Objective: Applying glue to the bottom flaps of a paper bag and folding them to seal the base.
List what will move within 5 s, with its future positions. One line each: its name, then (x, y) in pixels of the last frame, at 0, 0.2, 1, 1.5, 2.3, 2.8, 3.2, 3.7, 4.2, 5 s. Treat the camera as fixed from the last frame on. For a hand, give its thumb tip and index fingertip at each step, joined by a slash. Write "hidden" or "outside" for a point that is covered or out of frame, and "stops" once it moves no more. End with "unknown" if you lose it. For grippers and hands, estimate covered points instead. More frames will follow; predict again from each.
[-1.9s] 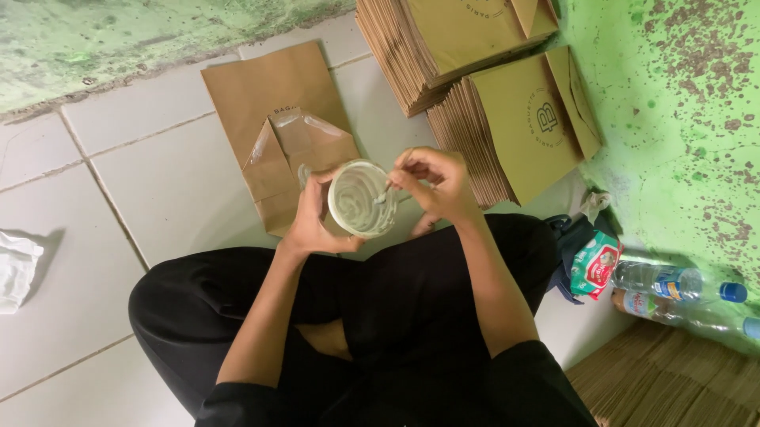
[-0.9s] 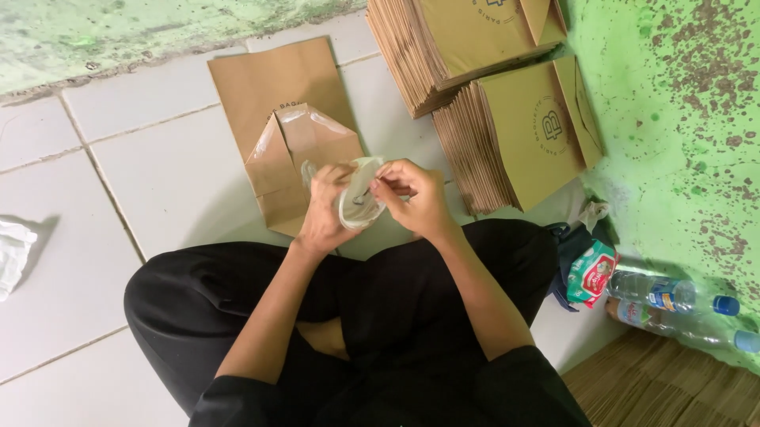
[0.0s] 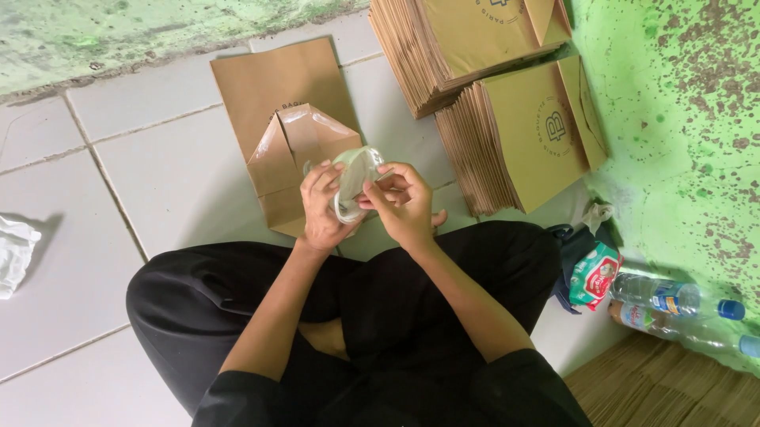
clear plastic glue cup: (355, 184) (360, 175) (407, 166) stops
small glue brush: (363, 195) (373, 183) (400, 157) (375, 207) (370, 198) (373, 190) (370, 189) (368, 193) stops
left hand: (373, 198)/(342, 184) (383, 189)/(339, 162) (351, 224)/(350, 195) (354, 241)/(349, 210) (342, 224)/(344, 201) (349, 233)/(343, 199) stops
right hand: (368, 184)/(378, 171) (392, 167)/(403, 157) (423, 144)/(430, 138) (378, 199)/(377, 196) (377, 191)/(375, 191) (382, 181)/(379, 183) (379, 181)/(377, 183) (375, 183)/(373, 188) (374, 189)/(372, 192) (372, 189)/(371, 193)

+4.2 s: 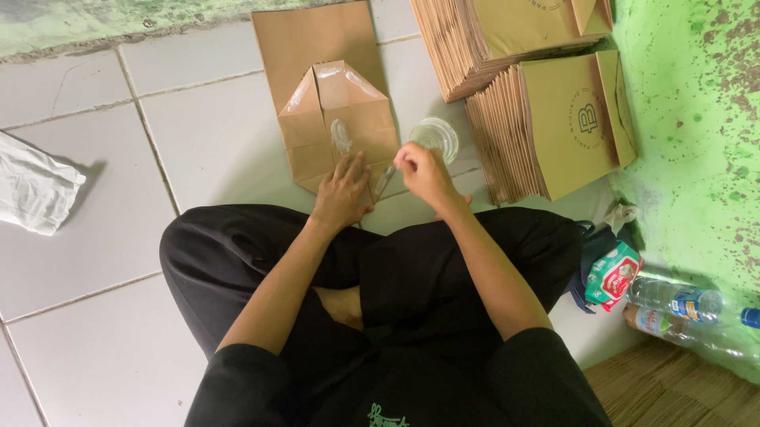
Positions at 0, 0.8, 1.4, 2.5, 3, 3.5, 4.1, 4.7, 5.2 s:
clear plastic glue cup: (435, 140) (435, 140) (435, 140) (406, 146) stops
small glue brush: (393, 167) (392, 168) (454, 127) (441, 126) (438, 133) (442, 137) (443, 148) (444, 144) (434, 142)
left hand: (367, 209)/(367, 169) (367, 210)/(367, 169) (417, 191)/(402, 129) (406, 146)/(406, 123) (402, 162)/(415, 132) (406, 178)/(404, 130) (419, 181)/(391, 120) (423, 173)/(380, 136) (427, 183)/(389, 120)
right hand: (400, 161)/(399, 164) (399, 162)/(398, 165) (462, 119)/(469, 120) (466, 119)/(477, 108) (457, 123)/(462, 121) (461, 124)/(467, 123) (460, 129)/(464, 128) (464, 128)/(471, 124) (445, 140)/(443, 142)

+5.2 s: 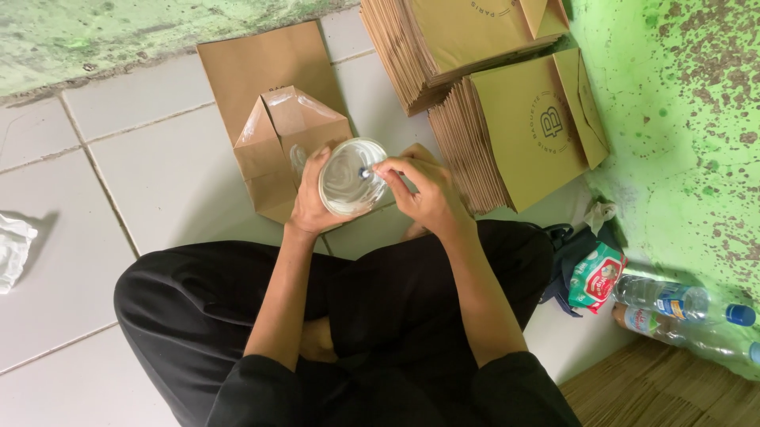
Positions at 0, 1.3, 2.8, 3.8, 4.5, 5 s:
clear plastic glue cup: (354, 177) (343, 181) (350, 183) (390, 175) (410, 174) (410, 174)
small glue brush: (370, 171) (332, 194) (351, 176) (388, 185) (310, 201) (274, 219)
left hand: (378, 207)/(329, 148) (357, 176)/(303, 168) (372, 197)/(323, 160) (404, 207)/(369, 146) (274, 212)/(267, 197) (273, 222)/(262, 197)
right hand: (382, 167)/(379, 170) (349, 184)/(354, 184) (365, 168)/(371, 171) (403, 163)/(415, 158) (323, 182)/(327, 177) (281, 208)/(281, 206)

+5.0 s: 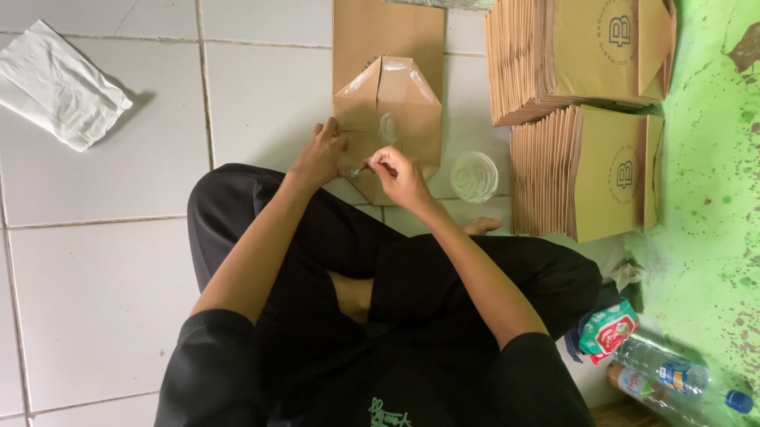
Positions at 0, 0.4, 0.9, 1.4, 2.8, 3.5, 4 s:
clear plastic glue cup: (474, 177) (474, 177) (474, 177) (474, 177) (446, 152) (448, 168) (449, 170)
small glue brush: (361, 170) (362, 173) (355, 167) (355, 166) (525, 144) (476, 164) (494, 157)
left hand: (340, 175)/(341, 148) (343, 168)/(344, 150) (339, 158)/(343, 150) (337, 152)/(343, 149) (483, 183)/(448, 130) (486, 204)/(452, 147) (480, 202)/(448, 148)
right hand: (372, 162)/(372, 160) (370, 168)/(366, 166) (368, 164)/(364, 163) (368, 161)/(364, 162) (548, 140)/(554, 147) (490, 158)/(493, 166) (507, 157)/(508, 170)

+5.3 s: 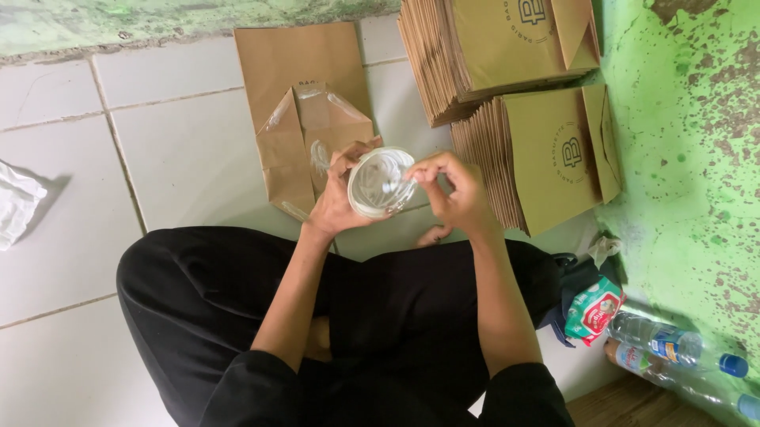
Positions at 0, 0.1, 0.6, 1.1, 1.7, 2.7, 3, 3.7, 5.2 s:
clear plastic glue cup: (381, 183) (384, 183) (382, 184) (383, 185) (379, 172) (423, 179) stops
small glue brush: (398, 183) (403, 161) (385, 164) (408, 165) (392, 191) (352, 205) (341, 215) (341, 220) (355, 208)
left hand: (398, 208)/(360, 162) (397, 210)/(362, 163) (397, 209)/(363, 164) (394, 210)/(372, 169) (394, 196)/(358, 162) (311, 219)/(313, 183) (313, 225)/(312, 189) (310, 222)/(315, 187) (304, 219)/(314, 186)
right hand: (414, 172)/(426, 184) (418, 163)/(426, 183) (403, 167)/(415, 192) (430, 167)/(437, 189) (403, 174)/(416, 173) (361, 189)/(362, 186) (346, 208)/(343, 206) (350, 213)/(340, 215) (363, 200)/(359, 204)

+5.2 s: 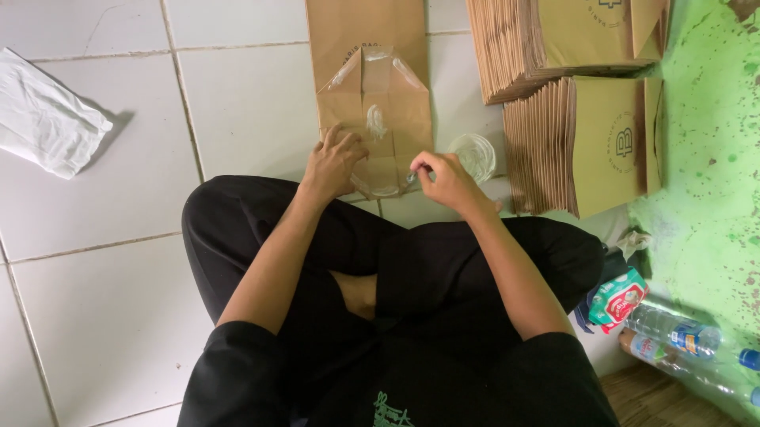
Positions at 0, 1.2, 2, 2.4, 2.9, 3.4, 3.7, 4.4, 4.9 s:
small glue brush: (413, 176) hidden (477, 149) stops
left hand: (348, 186)/(362, 154) (337, 129)/(331, 65) (333, 131)/(336, 107) (348, 126)/(336, 115) (352, 128)/(343, 111) (372, 146)/(355, 130) (346, 184)/(352, 119) (318, 153)/(351, 132) (321, 158)/(338, 115)
right hand: (419, 169)/(415, 172) (428, 74)/(430, 51) (366, 116)/(352, 108) (402, 120)/(362, 107) (411, 107)/(408, 101) (386, 134)/(387, 120) (413, 126)/(423, 138) (368, 148)/(365, 111) (347, 136)/(350, 109)

